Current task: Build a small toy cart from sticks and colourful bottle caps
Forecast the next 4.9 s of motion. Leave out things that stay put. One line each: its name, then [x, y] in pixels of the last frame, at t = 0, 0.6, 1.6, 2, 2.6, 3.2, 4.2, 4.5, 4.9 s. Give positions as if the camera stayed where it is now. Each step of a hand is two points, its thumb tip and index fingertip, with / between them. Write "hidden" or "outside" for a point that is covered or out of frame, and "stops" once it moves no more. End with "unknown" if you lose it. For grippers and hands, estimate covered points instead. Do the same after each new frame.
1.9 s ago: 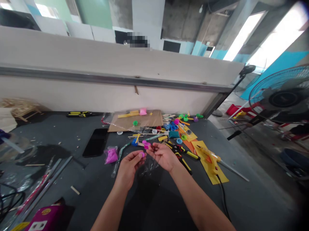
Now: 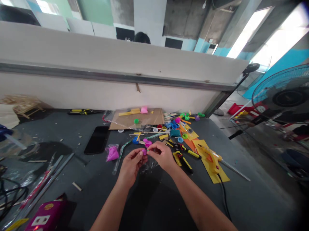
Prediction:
right hand: [148, 152]/[148, 151] [147, 153]/[144, 151] [147, 153]/[144, 152] [145, 156]/[143, 150] [146, 156]/[143, 151] [144, 158]/[143, 151] [147, 153]/[145, 149] stops

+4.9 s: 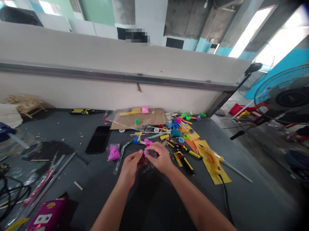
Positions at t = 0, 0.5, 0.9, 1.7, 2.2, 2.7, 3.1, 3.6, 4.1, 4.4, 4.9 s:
small pink clay piece: [146, 152] [146, 152] [148, 150] [149, 149] [148, 149] [145, 153] [145, 153] [151, 145] [145, 140] stops
left hand: [143, 151]/[146, 155] [144, 152]/[145, 154] [143, 151]/[144, 150] [140, 157]/[149, 148] [143, 154]/[143, 145] [143, 152]/[145, 151] [144, 152]/[145, 150] [132, 143]/[131, 142] [135, 137]/[134, 137] [137, 137]/[137, 136] [138, 139]/[139, 136]
right hand: [147, 155]/[145, 150] [146, 155]/[145, 150] [148, 154]/[147, 149] [148, 153]/[148, 149] [148, 152]/[147, 147] [146, 156]/[144, 149] [147, 156]/[144, 151] [148, 148]/[148, 141] [140, 141]/[141, 139] stops

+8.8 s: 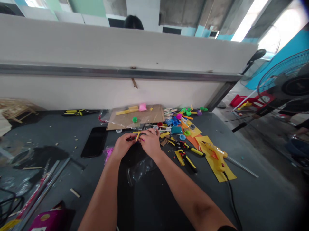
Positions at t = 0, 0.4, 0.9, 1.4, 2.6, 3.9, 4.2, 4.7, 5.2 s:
small pink clay piece: [143, 139] [143, 139] [143, 140] [143, 139] [145, 142] [150, 152] [149, 152] [148, 153] [146, 153]
stick cart with blue and pink cap wheels: [138, 137] [138, 137] [138, 137] [138, 138] [139, 140] [146, 144] stops
clear plastic bag: [141, 170] [141, 170] [141, 170] [141, 170] [141, 170] [134, 161] [141, 168] [145, 186] [147, 185]
left hand: [137, 140]/[137, 136] [137, 140]/[138, 135] [136, 140]/[137, 136] [136, 140]/[137, 135] [133, 145]/[137, 138] [136, 145]/[136, 143] [133, 142]/[135, 146] [148, 157]/[148, 150] [144, 157]/[147, 152]
right hand: [139, 139]/[139, 139] [139, 139]/[139, 139] [139, 139]/[139, 139] [139, 140]/[139, 138] [143, 145]/[140, 137] [149, 152]/[148, 150] [148, 153]/[148, 148] [150, 152]/[149, 151] [147, 152]/[148, 150]

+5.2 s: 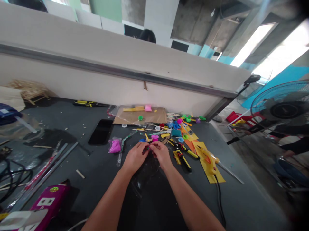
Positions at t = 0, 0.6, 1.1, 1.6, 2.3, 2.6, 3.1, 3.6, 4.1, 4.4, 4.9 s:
small pink clay piece: [149, 147] [143, 140] [145, 141] [143, 140] hidden hidden hidden [136, 135] [140, 136] [138, 136] [130, 134]
left hand: [147, 150]/[150, 146] [142, 141]/[143, 138] [145, 142]/[146, 139] [145, 142]/[145, 139] [144, 141]/[146, 140] [145, 141]/[146, 140] [145, 142]/[146, 139] [137, 136]/[136, 133] [139, 139]/[140, 134] [141, 138]/[139, 134] [131, 135]/[129, 132]
right hand: [150, 146]/[151, 145] [149, 140]/[147, 137] [148, 140]/[147, 139] [148, 140]/[146, 140] [149, 139]/[147, 140] [149, 139]/[147, 140] [149, 139]/[147, 140] [152, 135]/[150, 134] [143, 145]/[138, 135] [143, 147]/[139, 135] [213, 157]/[216, 158]

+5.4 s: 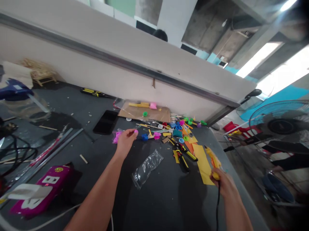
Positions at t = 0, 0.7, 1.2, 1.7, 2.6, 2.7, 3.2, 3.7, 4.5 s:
small pink clay piece: [136, 132] [146, 146] [149, 149] [147, 146] [144, 140] stops
yellow hot glue gun: [214, 162] [179, 155] [166, 158] [158, 155] [160, 155] [159, 155] [159, 155] [157, 156] [157, 155]
left hand: [138, 131]/[137, 130] [148, 147]/[148, 146] [151, 152]/[150, 150] [150, 152]/[149, 151] [146, 141]/[147, 140] stops
right hand: [211, 167]/[213, 170] [174, 161]/[172, 157] [160, 162]/[160, 161] [155, 159]/[157, 160] [155, 159]/[157, 158] [154, 159]/[157, 158] [154, 159]/[156, 157] [152, 160]/[153, 159] [151, 159]/[151, 155]

